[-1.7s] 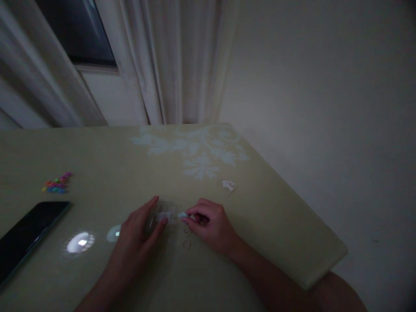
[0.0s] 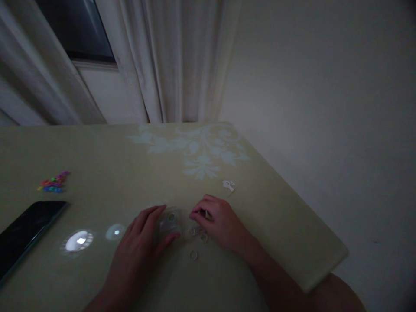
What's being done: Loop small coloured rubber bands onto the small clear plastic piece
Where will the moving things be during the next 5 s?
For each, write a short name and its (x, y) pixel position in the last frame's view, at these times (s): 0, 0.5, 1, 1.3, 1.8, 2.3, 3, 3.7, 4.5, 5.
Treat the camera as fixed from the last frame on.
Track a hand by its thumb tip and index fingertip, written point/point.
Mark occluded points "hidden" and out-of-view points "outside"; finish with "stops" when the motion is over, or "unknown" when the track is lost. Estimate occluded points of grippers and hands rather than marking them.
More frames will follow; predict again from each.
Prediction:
yellow rubber bands: hidden (195, 211) (195, 211) (195, 211) (196, 214) (189, 224) (177, 242) (179, 243) (177, 244) (181, 244)
left hand: (171, 229)/(166, 209) (175, 246)/(190, 239) (178, 247)/(185, 246) (180, 246)/(183, 246) (178, 240)/(178, 246) (172, 240)/(183, 237) (172, 242)/(179, 236) (173, 241)/(177, 242) (171, 244)/(182, 238) (173, 244)/(184, 242)
right hand: (191, 216)/(190, 218) (207, 245)/(204, 243) (206, 246)/(206, 244) (205, 222)/(205, 221) (196, 222)/(198, 221) (185, 243)/(187, 239) (184, 250)/(184, 245) (199, 205)/(201, 207) (207, 220)/(207, 220) (188, 239)/(189, 234)

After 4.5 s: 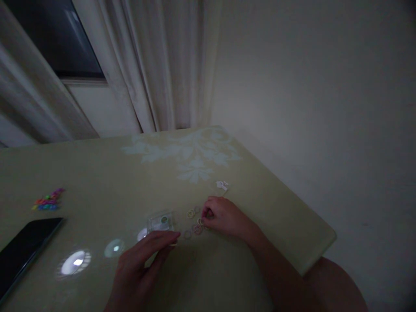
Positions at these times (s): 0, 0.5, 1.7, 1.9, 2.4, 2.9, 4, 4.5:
left hand: (168, 246)/(178, 239) (171, 246)/(180, 242) (171, 246)/(177, 241) (171, 246)/(179, 244) (170, 246)/(175, 243) (170, 246)/(178, 239) (168, 242)/(175, 236) (164, 241)/(169, 235)
right hand: (204, 221)/(203, 221) (185, 240)/(185, 235) (212, 224)/(212, 222) (199, 224)/(199, 221) (187, 221)/(186, 221) (193, 218)/(192, 216) (180, 244)/(183, 242) (177, 232)/(179, 233)

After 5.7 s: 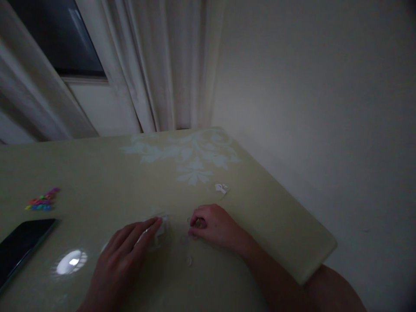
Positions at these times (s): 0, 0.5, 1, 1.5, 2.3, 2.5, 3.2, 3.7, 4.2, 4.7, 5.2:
purple and pink rubber bands: (194, 233) (194, 233) (186, 227) (172, 246) (170, 252) stops
left hand: (146, 245)/(161, 224) (172, 258)/(179, 256) (169, 249)/(177, 242) (162, 250)/(173, 242) (166, 251)/(173, 245) (166, 253)/(175, 244) (168, 251)/(176, 246) (166, 252)/(177, 246) (164, 250)/(173, 246) (166, 249)/(171, 245) (168, 251)/(174, 247)
right hand: (190, 233)/(190, 229) (191, 217)/(192, 218) (185, 225)/(188, 222) (167, 259)/(172, 245) (201, 210)/(201, 211) (202, 213)/(203, 213) (201, 206)/(201, 204) (183, 237)/(184, 235) (175, 241)/(175, 242) (196, 210)/(196, 210) (192, 217)/(192, 215)

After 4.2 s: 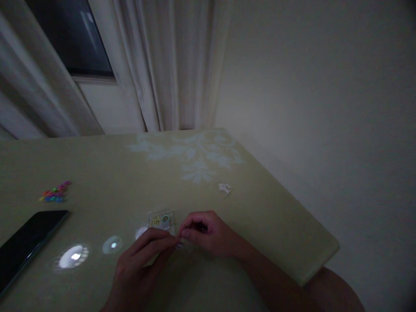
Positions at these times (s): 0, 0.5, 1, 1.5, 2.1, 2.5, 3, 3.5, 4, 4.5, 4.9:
right hand: (181, 236)/(180, 237) (200, 208)/(200, 208) (195, 214)/(196, 212) (204, 215)/(205, 214) (206, 220)/(206, 219) (204, 212)/(205, 212) (198, 231)/(198, 228) (197, 223)/(197, 223) (182, 249)/(182, 244) (212, 228)/(213, 223) (216, 228)/(216, 227)

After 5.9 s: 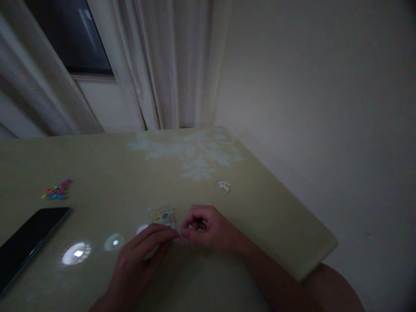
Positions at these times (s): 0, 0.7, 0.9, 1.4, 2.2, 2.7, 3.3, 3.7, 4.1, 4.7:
purple and pink rubber bands: (177, 239) hidden hidden hidden (158, 224) stops
beige rubber bands: (197, 216) (197, 216) (197, 216) (197, 216) (197, 216) (183, 233) (178, 238) (175, 241) (175, 245) (177, 241)
left hand: (169, 236)/(177, 235) (143, 232)/(159, 230) (143, 232)/(161, 229) (143, 234)/(165, 223) (170, 247)/(182, 233) (175, 240)/(179, 232) (173, 237)/(177, 233) (171, 238)/(180, 232) (170, 243)/(177, 241) (173, 242)/(181, 239)
right hand: (183, 236)/(183, 234) (190, 213)/(193, 214) (198, 205)/(197, 206) (202, 206)/(202, 203) (206, 208)/(206, 209) (181, 241)/(181, 234) (192, 213)/(194, 210) stops

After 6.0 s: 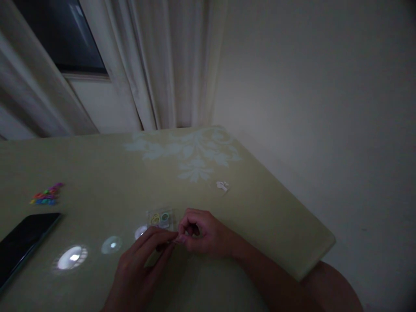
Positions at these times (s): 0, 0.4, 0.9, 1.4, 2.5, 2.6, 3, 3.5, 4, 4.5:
beige rubber bands: (177, 240) (174, 241) (176, 241) (174, 242) (176, 243) (176, 244) (176, 242) (166, 233) (160, 230) (161, 232)
single pale rubber band: hidden hidden hidden (194, 253) (185, 288) (185, 291) (185, 291) (185, 291) (185, 291) hidden
left hand: (173, 244)/(177, 238) (170, 242)/(172, 242) (168, 245)/(172, 237) (169, 244)/(176, 239) (169, 245)/(178, 240) (170, 245)/(178, 240) (169, 244)/(177, 239) (165, 236)/(169, 230) (159, 233)/(163, 225) (160, 234)/(164, 227)
right hand: (178, 243)/(180, 240) (192, 239)/(192, 230) (187, 255)/(188, 243) (195, 254)/(193, 249) (190, 253)/(189, 249) (188, 256)/(188, 250) (187, 262)/(188, 256) (188, 226)/(189, 225) (180, 286)/(182, 270) (177, 290)/(177, 275)

